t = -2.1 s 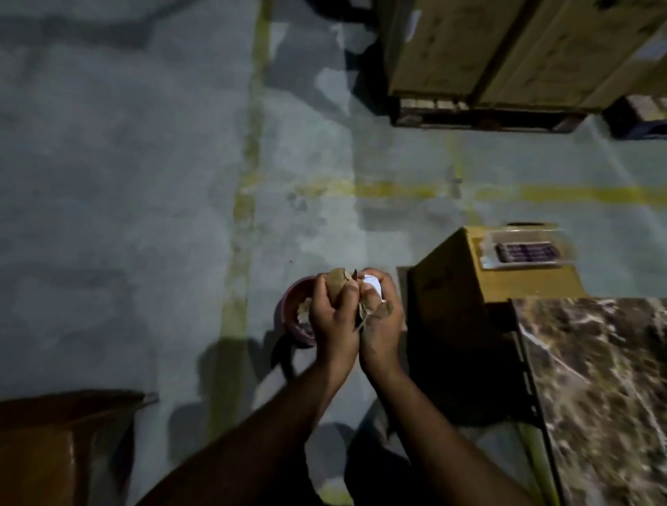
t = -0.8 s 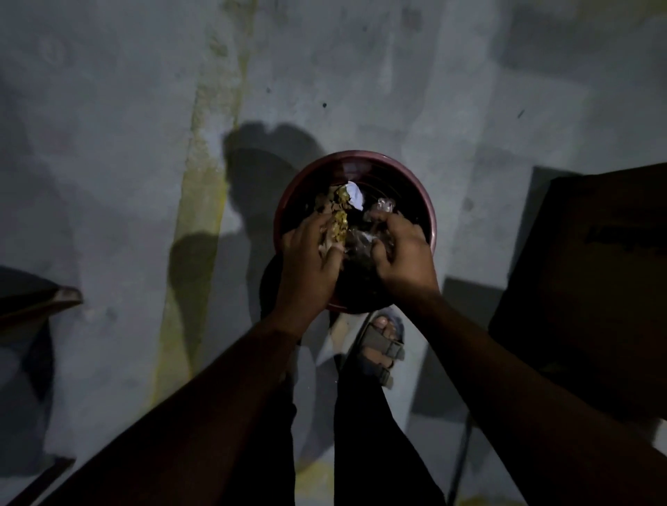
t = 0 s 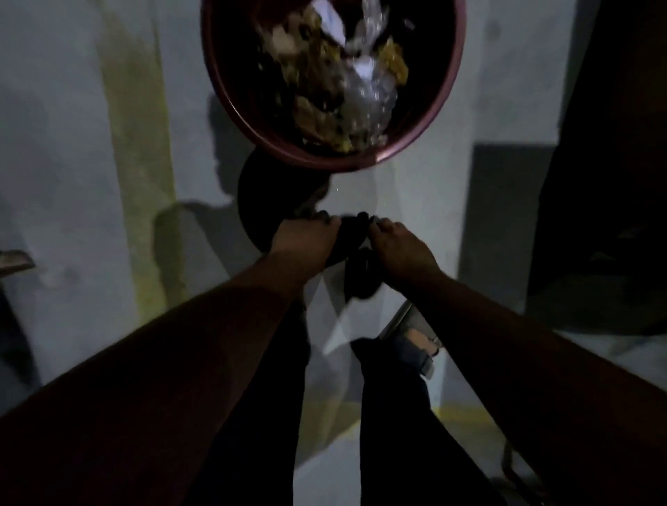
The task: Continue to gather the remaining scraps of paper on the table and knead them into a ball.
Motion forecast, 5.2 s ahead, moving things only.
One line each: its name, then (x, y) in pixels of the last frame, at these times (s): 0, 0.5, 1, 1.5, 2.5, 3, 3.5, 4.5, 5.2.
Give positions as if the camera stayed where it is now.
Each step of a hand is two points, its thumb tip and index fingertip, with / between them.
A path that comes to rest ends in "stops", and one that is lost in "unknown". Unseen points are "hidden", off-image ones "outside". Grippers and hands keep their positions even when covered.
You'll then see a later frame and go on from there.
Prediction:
small brown cardboard piece: hidden hidden (353, 206) (315, 74) hidden hidden hidden hidden hidden
left hand: (327, 250)/(321, 245) (335, 242)/(332, 226) (335, 200)/(332, 194) (297, 52)/(278, 9) unknown
right hand: (369, 246)/(368, 219) (338, 240)/(344, 243) (359, 211)/(365, 203) (358, 70)/(369, 37) unknown

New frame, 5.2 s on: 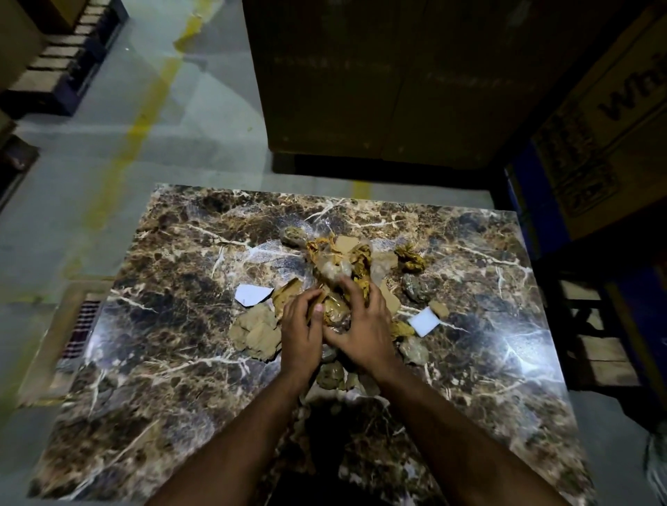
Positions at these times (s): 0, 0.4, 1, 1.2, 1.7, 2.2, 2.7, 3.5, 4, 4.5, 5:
bundle of cardboard, tape and clear plastic: (336, 287) (343, 286) (360, 285) (362, 279) (367, 277) (371, 278) (358, 271) (372, 286) (349, 289) (359, 287) (369, 279)
pile of torn cardboard and paper scraps: (333, 316) (342, 354) stops
left hand: (318, 303)/(321, 290) (319, 280)/(323, 254) (331, 284)/(359, 262) (333, 275)/(348, 253) (340, 292)/(348, 266) (374, 297)/(362, 274) (356, 285)/(352, 270) (399, 321)/(355, 276) (352, 273)/(335, 266) (362, 283)/(371, 283) (353, 247)/(385, 247)
right hand: (320, 319)/(341, 276) (337, 322)/(349, 294) (364, 314)/(367, 290) (380, 306)/(384, 282) (388, 295)/(397, 274) (385, 275)/(378, 271) (359, 302)/(370, 249) (369, 284)/(398, 259) (368, 297)/(358, 261) (366, 280)/(371, 266) (403, 264)/(385, 242)

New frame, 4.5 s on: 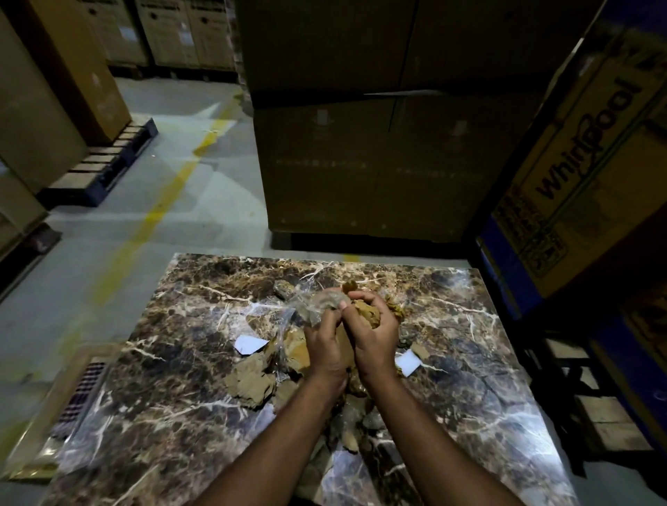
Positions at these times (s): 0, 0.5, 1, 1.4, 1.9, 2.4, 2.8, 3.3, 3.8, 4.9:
bundle of cardboard, tape and clear plastic: (342, 316) (348, 306) (358, 325) (292, 396) outside outside outside outside outside outside
left hand: (342, 308)/(352, 314) (335, 281)/(358, 280) (343, 308)/(361, 296) (262, 380)/(269, 370) outside outside outside outside outside outside
right hand: (344, 303)/(349, 295) (369, 288)/(356, 273) (377, 305)/(370, 290) (294, 371)/(287, 369) outside outside outside outside outside outside

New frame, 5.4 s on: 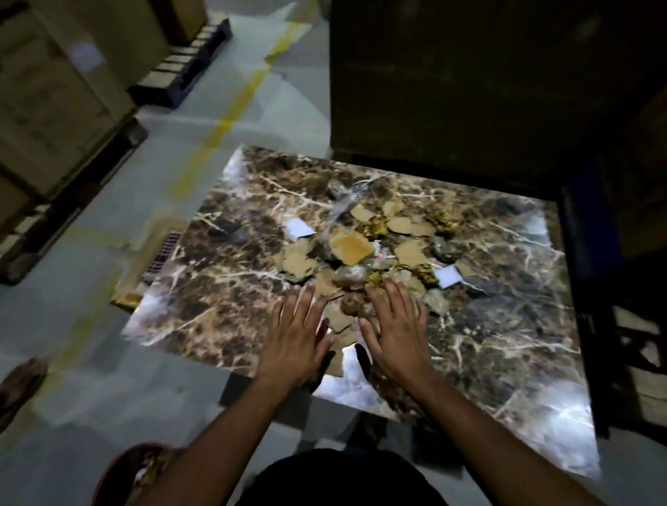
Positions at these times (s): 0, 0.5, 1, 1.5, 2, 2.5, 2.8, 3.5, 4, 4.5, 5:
ball of crumpled clear plastic and tape: (356, 280) (356, 280) (373, 278) (374, 279) (393, 258) (399, 240) (401, 235) (411, 223) (407, 216) (376, 240) (114, 352)
left hand: (331, 336)/(319, 298) (346, 288)/(345, 255) (357, 293)/(348, 270) (369, 286)/(359, 270) (391, 261)/(380, 243) (387, 231)/(393, 238) (385, 226)/(396, 227) (368, 227)/(391, 229) (414, 216)/(401, 208) (374, 232)/(366, 225) (156, 323)/(144, 309)
right hand: (366, 319)/(371, 290) (403, 304)/(414, 283) (394, 289)/(404, 273) (385, 287)/(391, 276) (406, 269)/(412, 261) (400, 239)/(405, 230) (389, 233)/(405, 226) (414, 222)/(433, 219) (402, 229)/(414, 211) (384, 231)/(382, 229) (179, 316)/(157, 298)

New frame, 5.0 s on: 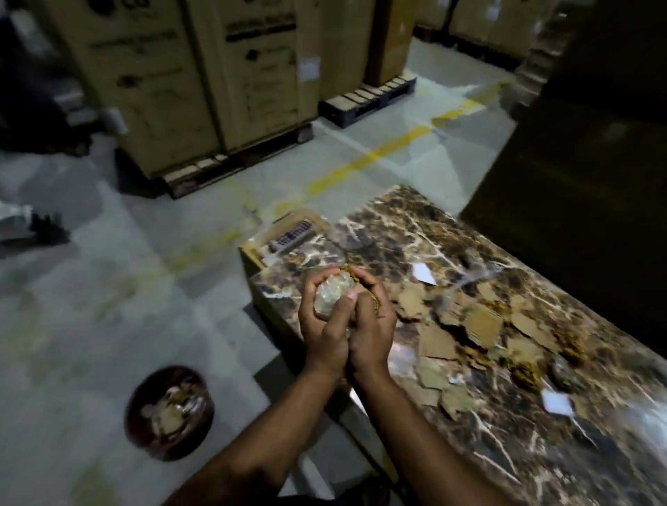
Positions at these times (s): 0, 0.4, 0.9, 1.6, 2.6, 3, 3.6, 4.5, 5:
ball of crumpled clear plastic and tape: (340, 294) (66, 346) (81, 382) (160, 401) (175, 397) (175, 397) (175, 397) (175, 397) hidden
pile of torn cardboard and paper scraps: (479, 339) (479, 339) (479, 339) (479, 339) (479, 339) (479, 339) (479, 339) (479, 339) (464, 333)
left hand: (350, 289)/(340, 273) (67, 340)/(67, 331) (71, 375)/(71, 371) (158, 407)/(151, 400) (157, 406)/(142, 399) (127, 398)/(110, 385) (101, 366)/(93, 329) (434, 417)/(432, 371) (412, 398)/(423, 374)
right hand: (357, 293)/(349, 271) (86, 332)/(74, 320) (95, 366)/(90, 363) (163, 398)/(159, 388) (161, 400)/(156, 388) (142, 390)/(139, 373) (139, 355)/(150, 315) (464, 397)/(486, 367) (449, 411)/(457, 384)

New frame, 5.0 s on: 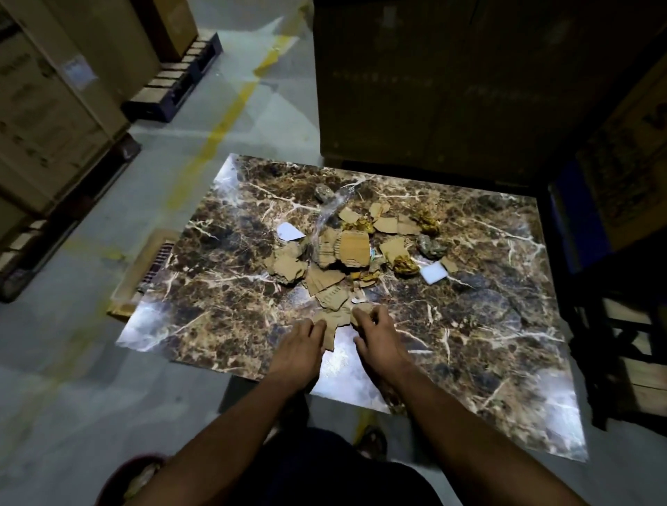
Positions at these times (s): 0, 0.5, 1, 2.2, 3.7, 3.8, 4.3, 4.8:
pile of torn cardboard and paper scraps: (352, 261) (356, 260) (363, 269) (347, 267) (353, 282) (349, 280) (339, 274) (335, 278)
left hand: (323, 350)/(323, 323) (298, 281)/(305, 265) (341, 202)/(345, 179) (330, 253)/(342, 231) (292, 247)/(285, 234) (293, 253)/(285, 237) (308, 282)/(292, 268) (304, 292)/(287, 271)
right hand: (358, 338)/(354, 311) (384, 278)/(383, 256) (399, 230)/(409, 204) (353, 228)/(351, 220) (410, 240)/(395, 233) (411, 244)/(398, 239) (405, 261)/(400, 255) (398, 271)/(401, 254)

